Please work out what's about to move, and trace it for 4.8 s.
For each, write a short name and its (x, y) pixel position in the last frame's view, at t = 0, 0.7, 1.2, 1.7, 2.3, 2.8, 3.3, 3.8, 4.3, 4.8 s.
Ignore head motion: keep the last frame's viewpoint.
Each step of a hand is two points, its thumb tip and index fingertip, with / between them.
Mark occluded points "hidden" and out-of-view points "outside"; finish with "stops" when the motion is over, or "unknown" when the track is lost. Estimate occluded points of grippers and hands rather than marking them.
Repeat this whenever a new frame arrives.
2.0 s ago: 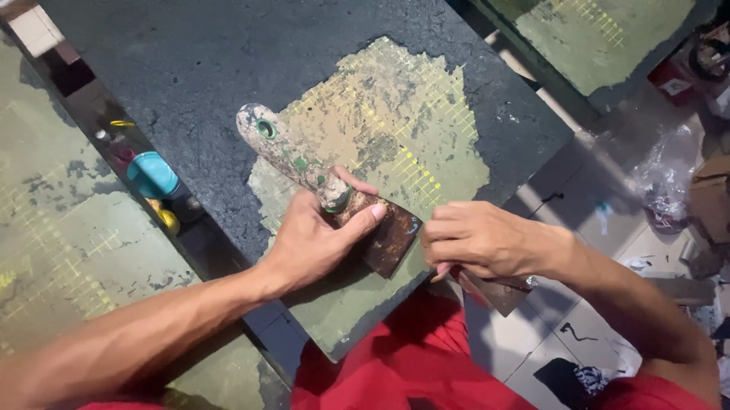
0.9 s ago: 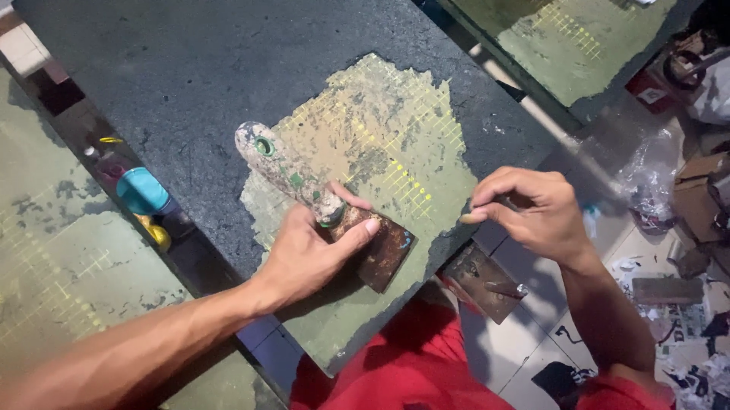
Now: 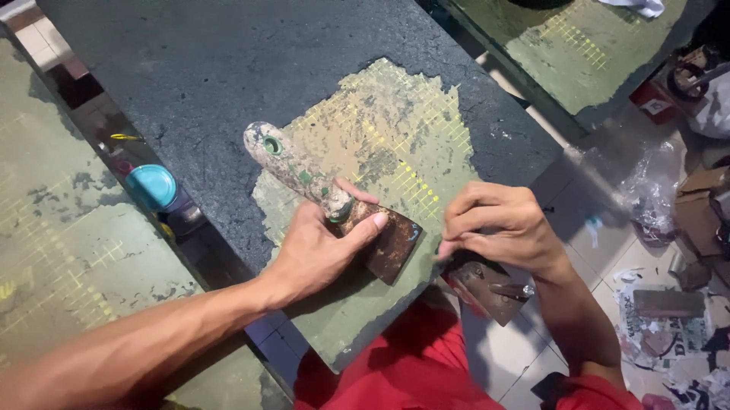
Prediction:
rusty scraper with paint-crusted green handle: (339, 210) (339, 207) (340, 206) (338, 204) (342, 201) (342, 197) (350, 216) (365, 218) (371, 216) (379, 212)
left hand: (381, 216)/(381, 205) (380, 214)/(383, 209) (382, 215)/(380, 210) (377, 212)/(373, 200) (376, 204)/(378, 199) (374, 202)/(377, 196) (384, 222)/(366, 236) (394, 236)/(345, 242) (399, 239)/(361, 240) (402, 236)/(376, 230)
right hand: (438, 247)/(449, 239) (433, 219)/(423, 218) outside outside outside unknown

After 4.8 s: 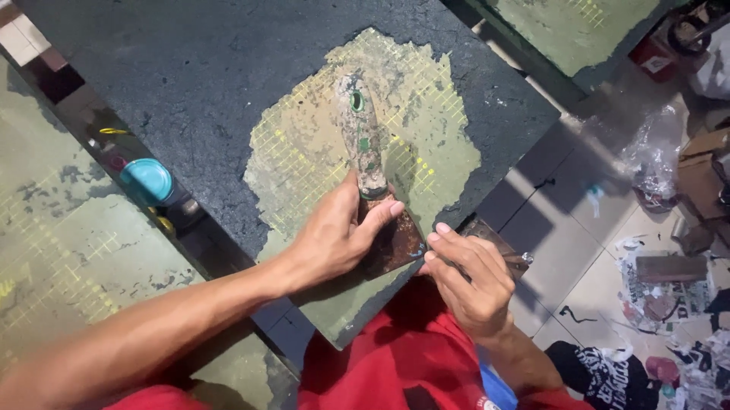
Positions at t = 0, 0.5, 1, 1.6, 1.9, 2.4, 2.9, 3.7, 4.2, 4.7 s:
rusty scraper with paint-crusted green handle: (372, 184) (359, 177) (379, 178) (382, 175) (383, 171) (383, 173) (380, 171) (380, 173) (389, 174) (382, 173)
left hand: (396, 207)/(370, 203) (395, 197)/(362, 177) (404, 209)/(375, 174) (411, 229)/(380, 172) (410, 223)/(379, 168) stops

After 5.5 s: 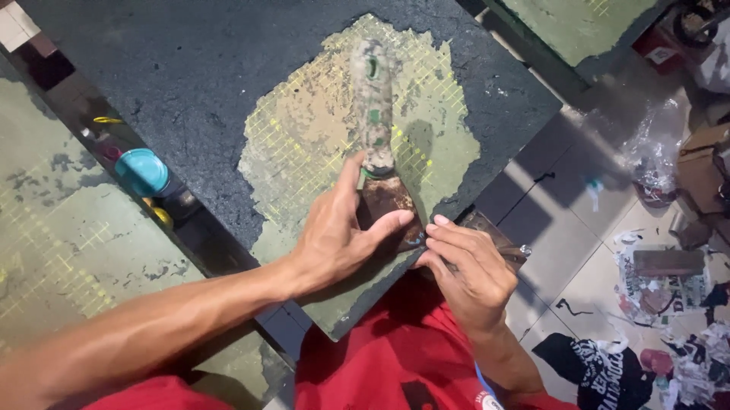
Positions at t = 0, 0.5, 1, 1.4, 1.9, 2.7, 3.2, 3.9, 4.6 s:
rusty scraper with paint-crusted green handle: (379, 162) (391, 165) (350, 147) (340, 142) (341, 143) (346, 146) stops
left hand: (412, 218)/(380, 153) (412, 224)/(382, 157) (394, 197)/(358, 136) (387, 195)/(345, 134) (386, 197)/(348, 138) (386, 203)/(348, 141) (388, 204)/(348, 143) stops
right hand: (413, 248)/(425, 244) (411, 249)/(422, 249) (418, 255)/(426, 249) (411, 253)/(417, 253) (429, 258)/(429, 253) (433, 272)/(427, 254) (443, 265)/(434, 251) (423, 259)/(429, 251) (411, 261)/(422, 253)

